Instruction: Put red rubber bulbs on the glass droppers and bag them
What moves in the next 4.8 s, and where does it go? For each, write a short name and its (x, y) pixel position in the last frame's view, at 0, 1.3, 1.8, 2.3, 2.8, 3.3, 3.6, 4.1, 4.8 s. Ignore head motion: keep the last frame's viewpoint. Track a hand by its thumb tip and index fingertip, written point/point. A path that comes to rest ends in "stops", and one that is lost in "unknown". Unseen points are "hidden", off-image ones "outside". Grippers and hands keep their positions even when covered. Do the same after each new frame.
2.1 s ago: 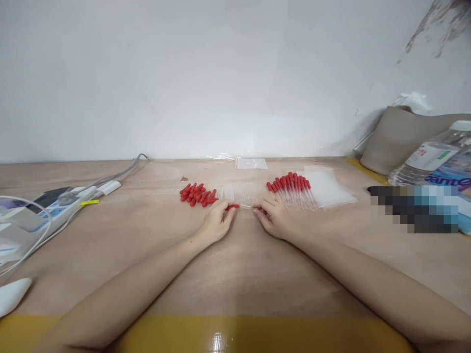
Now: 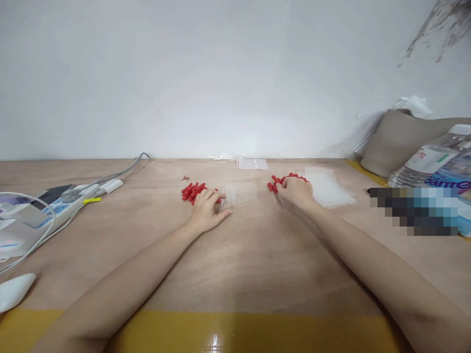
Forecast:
red rubber bulb: hidden (214, 193) (236, 205) (238, 209) (239, 213) (240, 215) (247, 202) hidden hidden
glass dropper tube: hidden (257, 190) (251, 204) (250, 210) (250, 214) (250, 216) (257, 207) hidden hidden
left hand: (231, 211)/(225, 199) (214, 195)/(214, 196) (237, 207)/(242, 206) (241, 210)/(244, 211) (244, 216)/(245, 216) (245, 218)/(247, 216) (237, 212)/(236, 197) (228, 207)/(221, 198) (216, 198)/(214, 197)
right hand: (280, 183)/(283, 191) (258, 182)/(260, 187) (258, 208)/(254, 208) (255, 211)/(249, 212) (255, 213)/(253, 217) (250, 214)/(249, 222) (258, 207)/(257, 213) (281, 184)/(286, 192) (254, 192)/(257, 189)

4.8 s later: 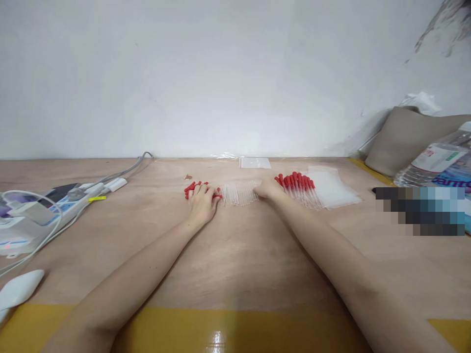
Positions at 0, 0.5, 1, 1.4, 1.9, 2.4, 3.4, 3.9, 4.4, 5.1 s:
red rubber bulb: (217, 193) (229, 197) (241, 207) (242, 211) (241, 212) (242, 214) hidden hidden hidden hidden
glass dropper tube: (257, 192) (263, 188) (256, 209) (255, 212) (254, 212) (252, 215) hidden hidden hidden hidden
red rubber bulb: hidden hidden (218, 191) (218, 191) (218, 191) (218, 191) (218, 191) (217, 192) (223, 187) (236, 203)
glass dropper tube: hidden hidden hidden hidden hidden hidden hidden (256, 190) (260, 187) (256, 205)
left hand: (218, 196)/(217, 196) (229, 199)/(232, 192) (244, 210)/(244, 208) (246, 213)/(248, 211) (246, 215)/(246, 213) (247, 217)/(247, 215) (234, 207)/(227, 208) (219, 197)/(215, 194) (220, 193)/(219, 192) (246, 215)/(248, 215)
right hand: (257, 191)/(259, 188) (266, 188)/(264, 186) (264, 213)/(259, 212) (263, 213)/(258, 213) (262, 212)/(256, 214) (257, 213)/(255, 221) (280, 183)/(287, 191) (258, 189)/(261, 187) (261, 182)/(261, 184) (266, 208)/(261, 208)

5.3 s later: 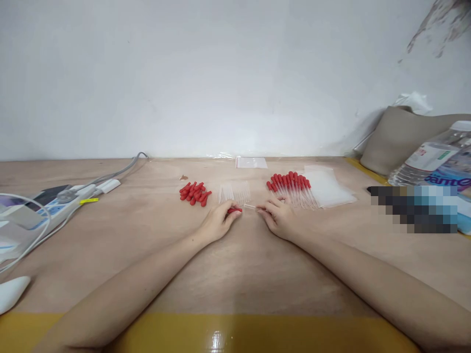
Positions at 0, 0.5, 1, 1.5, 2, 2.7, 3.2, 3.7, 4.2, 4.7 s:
red rubber bulb: (235, 209) (237, 211) (239, 216) (237, 216) (266, 181) hidden hidden hidden hidden hidden
glass dropper tube: (252, 207) (249, 212) (250, 215) (248, 217) (274, 192) hidden hidden hidden hidden hidden
pile of red rubber bulbs: (195, 193) (195, 193) (195, 193) (195, 193) (195, 193) (195, 193) (196, 193) (208, 193) (224, 192) (222, 194)
bunch of glass dropper tubes: (235, 192) (235, 192) (235, 192) (235, 192) (235, 192) (235, 192) (235, 192) (235, 192) (243, 193) (248, 193)
left hand: (239, 211)/(240, 211) (241, 213)/(241, 213) (243, 218)/(243, 218) (243, 218)/(241, 218) (235, 216)/(234, 204) (234, 215)/(234, 211) (196, 182)/(191, 176) (214, 186)/(212, 183) (230, 187)/(229, 184) (223, 185)/(222, 182)
right hand: (262, 209)/(257, 209) (259, 213)/(253, 213) (259, 213)/(253, 214) (251, 215)/(251, 222) (273, 190)/(275, 198) (265, 187)/(271, 192) (248, 190)/(251, 190) (253, 194)/(254, 199) (261, 195)/(260, 200) (267, 191)/(266, 195)

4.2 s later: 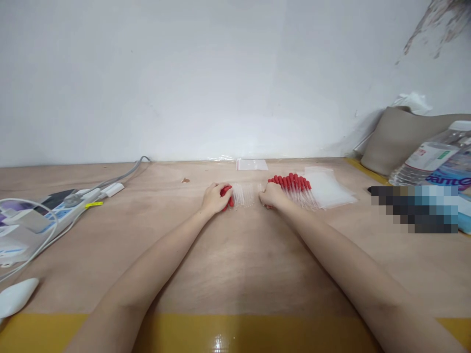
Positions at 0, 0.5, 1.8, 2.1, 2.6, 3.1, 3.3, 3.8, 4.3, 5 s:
red rubber bulb: hidden hidden (240, 191) (239, 209) (238, 208) (241, 215) (240, 215) (239, 216) (243, 204) hidden
glass dropper tube: hidden (264, 187) (271, 194) (255, 205) (252, 209) (252, 214) (252, 214) (251, 215) (256, 204) hidden
left hand: (231, 189)/(230, 186) (225, 187)/(223, 184) (239, 187)/(243, 183) (240, 215)/(240, 209) (242, 212)/(241, 205) (244, 216)/(247, 217) (245, 217)/(247, 220) (245, 218)/(245, 217) (239, 212)/(243, 199) (235, 208)/(234, 198)
right hand: (262, 197)/(262, 202) (268, 193)/(267, 197) (275, 197)/(275, 198) (265, 209)/(258, 207) (261, 215)/(255, 212) (259, 215)/(256, 216) (260, 213)/(256, 215) (256, 214)/(255, 218) (261, 204)/(260, 206) (287, 187)/(286, 187)

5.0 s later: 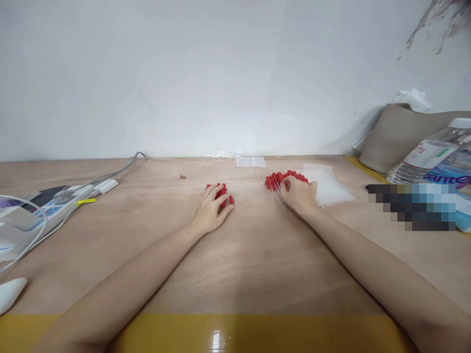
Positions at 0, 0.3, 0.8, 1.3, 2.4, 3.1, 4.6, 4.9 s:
red rubber bulb: hidden (230, 197) (236, 195) (240, 213) (240, 213) (241, 212) (236, 210) (237, 209)
glass dropper tube: hidden hidden (263, 193) (252, 203) (250, 211) stops
left hand: (232, 206)/(231, 195) (236, 199)/(231, 196) (236, 198)/(233, 198) (243, 215)/(243, 212) (242, 214)/(244, 214) (241, 216)/(246, 211) (239, 214)/(243, 210) (240, 213)/(244, 207)
right hand: (284, 184)/(284, 185) (265, 188)/(269, 193) (265, 189)/(267, 192) (263, 208)/(254, 205) (258, 212)/(250, 214) (254, 215)/(247, 214) stops

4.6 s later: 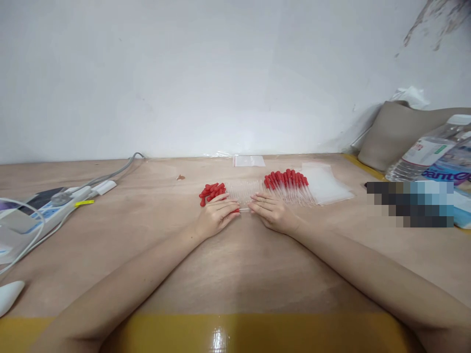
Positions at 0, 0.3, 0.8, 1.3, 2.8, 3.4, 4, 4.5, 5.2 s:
red rubber bulb: (235, 210) (236, 209) (274, 171) hidden hidden hidden hidden hidden hidden
glass dropper tube: (246, 210) (247, 209) (284, 180) hidden hidden hidden hidden hidden hidden
left hand: (238, 214)/(242, 209) (240, 212)/(243, 207) (225, 206)/(226, 198) (225, 205)/(226, 196) (241, 218)/(243, 213) (239, 207)/(242, 207) (242, 211)/(242, 212) (239, 211)/(245, 205) (238, 212)/(246, 208)
right hand: (255, 212)/(247, 209) (253, 211)/(247, 210) (286, 183)/(286, 183) (285, 185)/(284, 186) (262, 204)/(255, 202) (256, 207)/(252, 206) (257, 209)/(250, 208) (257, 210)/(245, 207) (251, 212)/(242, 210)

